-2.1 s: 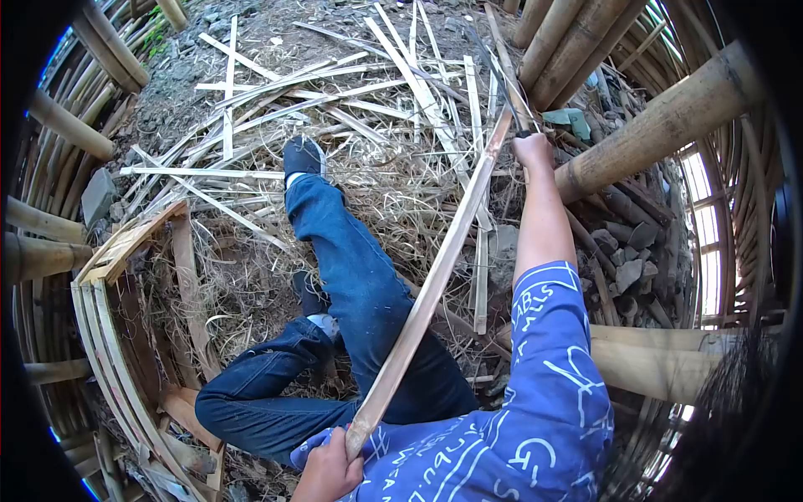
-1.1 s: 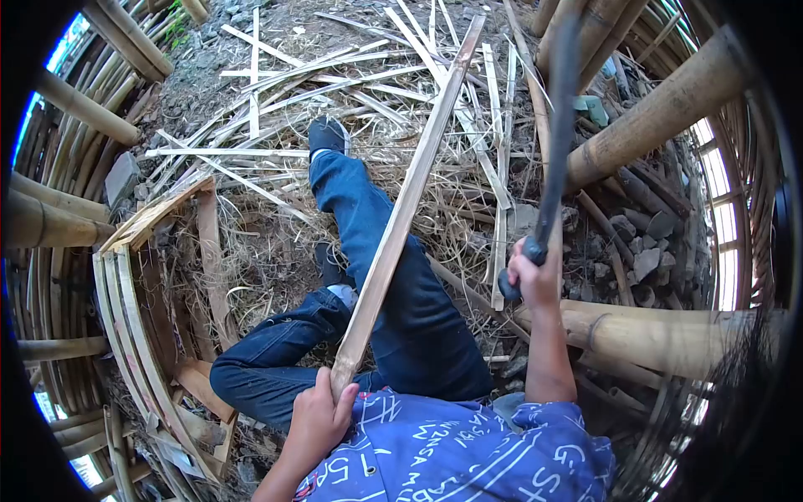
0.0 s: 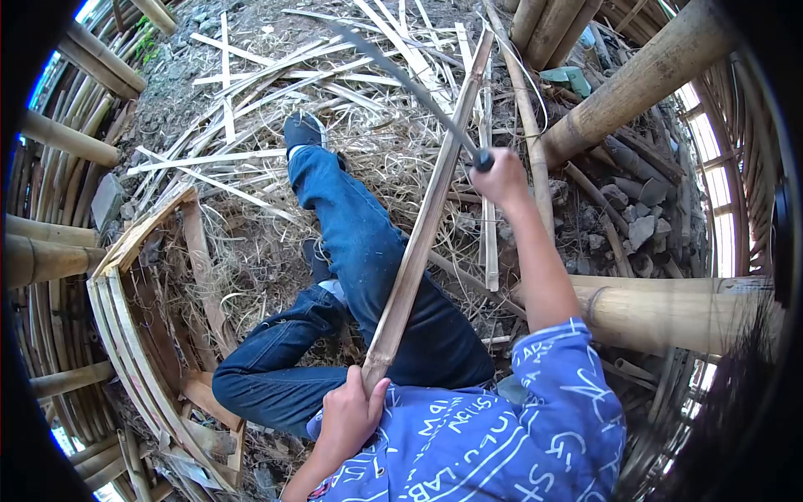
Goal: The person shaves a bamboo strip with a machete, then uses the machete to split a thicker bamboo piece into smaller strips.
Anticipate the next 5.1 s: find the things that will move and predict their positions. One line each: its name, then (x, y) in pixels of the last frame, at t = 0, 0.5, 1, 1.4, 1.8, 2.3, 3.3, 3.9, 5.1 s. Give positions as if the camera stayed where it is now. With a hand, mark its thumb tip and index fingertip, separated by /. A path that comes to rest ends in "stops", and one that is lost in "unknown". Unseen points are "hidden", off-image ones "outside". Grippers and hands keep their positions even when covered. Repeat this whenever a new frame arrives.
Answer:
long flat bamboo strip: (429, 216) (430, 224) (434, 221) (434, 233) (455, 247) (370, 200) (401, 173) (402, 187) (414, 189)
machete with black handle: (418, 92) (428, 54) (445, 50) (457, 49) (503, 58) (513, 89) (349, 181) (407, 46) (388, 86)
left hand: (387, 378)/(363, 383) (385, 387)/(359, 388) (384, 393)/(357, 392) (373, 406)/(349, 393) (353, 436)/(332, 412) (331, 390)/(310, 388) (380, 349)/(353, 350) (374, 374)/(351, 375) (389, 364)/(363, 364)
right hand: (475, 162)/(478, 162) (479, 110)/(486, 113) (484, 102)/(492, 106) (491, 96)/(500, 102) (516, 97)/(527, 104) (501, 171)/(505, 177) (441, 216)/(444, 209) (479, 117)/(486, 116) (461, 138)/(465, 136)

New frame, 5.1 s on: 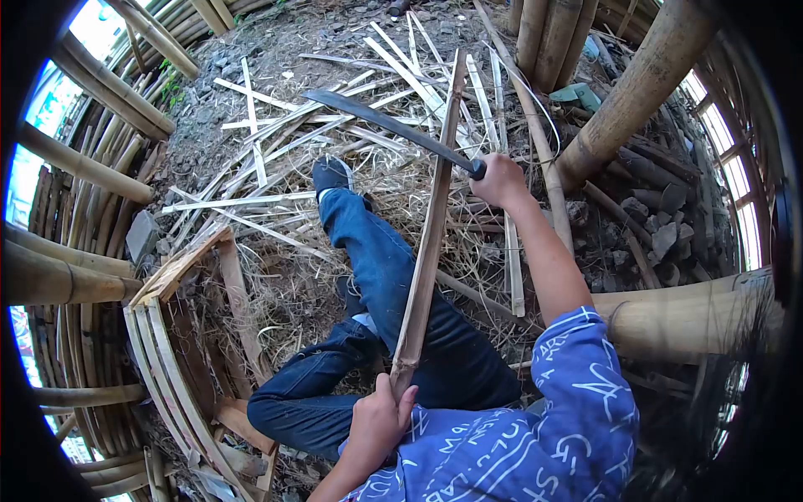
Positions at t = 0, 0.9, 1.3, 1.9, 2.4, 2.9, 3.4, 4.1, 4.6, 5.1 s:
long flat bamboo strip: (433, 226) (438, 235) (449, 265) (450, 263) (464, 238) (432, 239) (442, 263) (427, 257) (424, 260) (424, 265)
machete with black handle: (404, 131) (431, 89) (459, 76) (511, 115) (525, 162) (526, 202) (366, 307) (356, 315) (356, 315) (363, 313)
left hand: (416, 387)/(392, 387) (412, 400)/(389, 400) (395, 431)/(377, 419) (375, 466)/(360, 441) (386, 419)/(379, 414) (403, 387)/(407, 398) (423, 351)/(417, 373) (416, 344)/(413, 366) stops
right hand: (475, 173)/(479, 171) (479, 141)/(486, 137) (503, 127)/(515, 126) (532, 160)/(541, 159) (514, 234)/(516, 240) (503, 291)/(506, 288) (459, 334)/(462, 322) (456, 316)/(458, 302) (455, 313)/(458, 295) (461, 308)/(465, 293)

